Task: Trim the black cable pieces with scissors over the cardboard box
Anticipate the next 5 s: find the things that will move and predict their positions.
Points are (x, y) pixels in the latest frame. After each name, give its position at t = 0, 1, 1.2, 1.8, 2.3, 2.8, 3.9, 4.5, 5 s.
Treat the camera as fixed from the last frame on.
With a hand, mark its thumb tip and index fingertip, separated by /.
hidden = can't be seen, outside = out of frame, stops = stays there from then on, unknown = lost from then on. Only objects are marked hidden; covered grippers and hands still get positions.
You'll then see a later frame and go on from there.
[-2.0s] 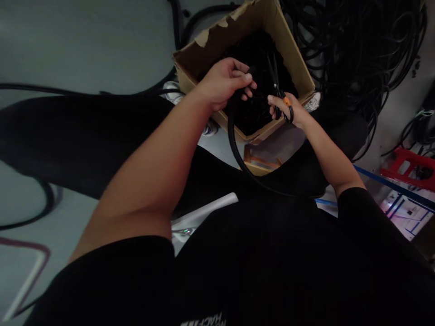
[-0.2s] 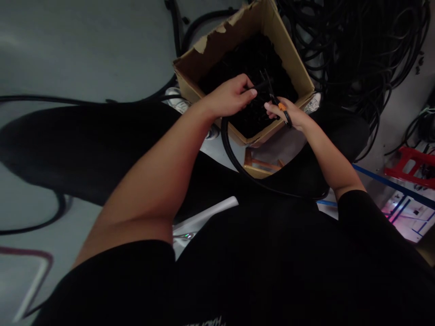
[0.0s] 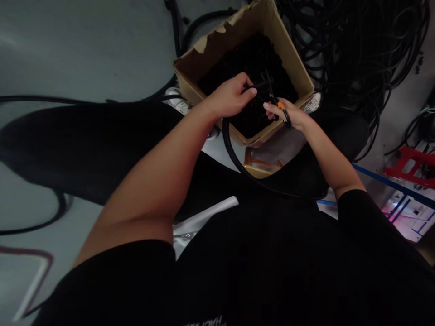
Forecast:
black and orange scissors: (273, 98) (273, 100) (273, 100) (275, 102) (268, 110) (266, 101) (267, 99) (273, 99) (274, 97)
long thick black cable: (232, 158) (229, 157) (227, 155) (224, 159) (228, 162) (227, 160) (223, 159) (216, 159) (247, 153)
left hand: (264, 88)/(255, 97) (259, 97)/(252, 95) (259, 91)/(249, 93) (261, 87)/(252, 98) (260, 96)/(253, 99) (254, 93)/(251, 93) (264, 78)/(253, 102) stops
right hand: (250, 107)/(266, 108) (250, 103)/(267, 109) (254, 99)/(272, 113) (257, 110)/(274, 116) (248, 118)/(265, 118) (245, 104)/(259, 101) (250, 101)/(266, 100) (260, 93)/(273, 102) (256, 97)/(268, 100)

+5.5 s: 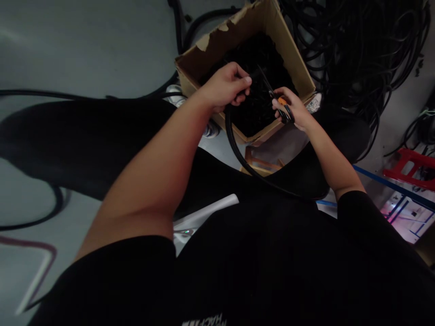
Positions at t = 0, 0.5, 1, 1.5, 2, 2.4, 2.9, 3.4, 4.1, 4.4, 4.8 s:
black and orange scissors: (275, 95) (273, 94) (271, 94) (272, 96) (273, 100) (269, 101) (267, 99) (265, 99) (274, 93) (273, 98) (274, 93)
long thick black cable: (237, 154) (235, 156) (235, 157) (231, 154) (226, 154) (232, 159) (232, 159) (229, 158) (242, 156) (240, 155) (237, 154)
left hand: (268, 77)/(251, 83) (260, 90)/(248, 84) (265, 90)/(248, 86) (261, 86)/(246, 85) (260, 87)/(242, 87) (272, 91)/(255, 96) (268, 95)/(255, 99) (268, 89)/(250, 94) (262, 89)/(251, 79) (254, 86)/(247, 80) (258, 86)/(249, 81)
right hand: (257, 93)/(268, 96) (256, 95)/(264, 97) (257, 92)/(263, 101) (254, 91)/(270, 98) (258, 92)/(269, 98) (251, 96)/(260, 97) (248, 102)/(256, 98) (248, 98)/(261, 99) (252, 96)/(263, 99) (258, 96)/(266, 97) (265, 89)/(266, 99)

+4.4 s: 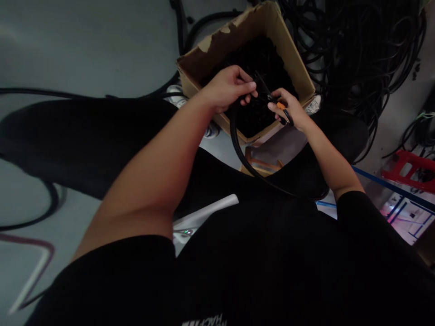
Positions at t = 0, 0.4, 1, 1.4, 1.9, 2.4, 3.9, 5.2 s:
long thick black cable: (240, 156) (237, 155) (236, 155) (233, 155) (229, 155) (227, 157) (229, 155) (235, 154)
left hand: (255, 87)/(248, 81) (259, 87)/(250, 82) (265, 90)/(250, 84) (260, 93)/(250, 88) (264, 97)/(251, 91) (261, 91)/(249, 90) (264, 91)/(252, 93) (261, 92)/(250, 86)
right hand: (259, 97)/(266, 98) (266, 91)/(266, 100) (257, 97)/(261, 99) (256, 92)/(262, 98) (256, 97)/(268, 101) (262, 93)/(269, 108) (257, 94)/(267, 101) (260, 91)/(266, 102)

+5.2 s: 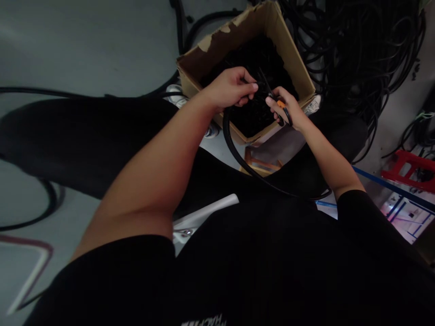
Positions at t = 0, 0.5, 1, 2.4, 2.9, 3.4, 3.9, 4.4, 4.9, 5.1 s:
left hand: (262, 92)/(251, 85) (263, 94)/(252, 96) (265, 100)/(251, 86) (266, 99)/(250, 93) (255, 88)/(249, 83) (266, 92)/(249, 85) (264, 94)/(249, 88) (267, 99)/(255, 96) (269, 92)/(249, 89) (267, 100)/(254, 96)
right hand: (260, 91)/(266, 102) (252, 96)/(267, 100) (255, 99)/(266, 102) (261, 95)/(272, 102) (263, 94)/(265, 105) (256, 96)/(265, 100) (256, 95)/(270, 101) (256, 103)/(271, 99) (259, 100)/(271, 103) (255, 103)/(271, 104)

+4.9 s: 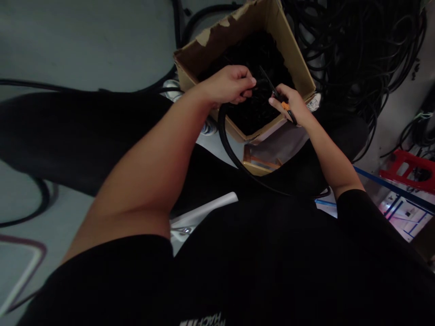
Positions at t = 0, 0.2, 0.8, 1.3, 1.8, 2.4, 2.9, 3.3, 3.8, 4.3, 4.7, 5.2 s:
left hand: (270, 89)/(249, 85) (268, 97)/(254, 93) (264, 89)/(248, 81) (266, 89)/(250, 79) (261, 86)/(248, 82) (265, 93)/(256, 99) (255, 82)/(249, 80) (252, 79)/(248, 74) (260, 86)/(250, 83) (260, 89)/(254, 93) (260, 83)/(246, 82) (258, 82)/(248, 77)
right hand: (259, 97)/(272, 100) (255, 101)/(271, 101) (256, 99)/(267, 99) (260, 87)/(269, 102) (248, 95)/(256, 95) (258, 99)/(269, 101) (255, 100)/(262, 101) (258, 91)/(265, 100) (255, 94)/(268, 102) (254, 101)/(269, 102) (258, 97)/(267, 102) (258, 90)/(267, 98)

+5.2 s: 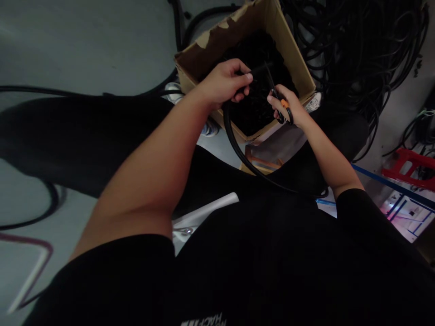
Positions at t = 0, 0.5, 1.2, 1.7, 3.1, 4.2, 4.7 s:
long thick black cable: (237, 150) (231, 153) (232, 152) (224, 154) (227, 157) stops
left hand: (257, 82)/(248, 77) (259, 88)/(250, 87) (253, 86)/(251, 85) (256, 88)/(256, 93) (257, 92)/(253, 89) (258, 91)/(255, 92) (261, 92)/(252, 87)
right hand: (257, 91)/(266, 98) (251, 99)/(262, 101) (260, 90)/(267, 102) (257, 97)/(270, 100) (251, 103)/(259, 102) (247, 105)/(256, 103) (252, 100)/(253, 99)

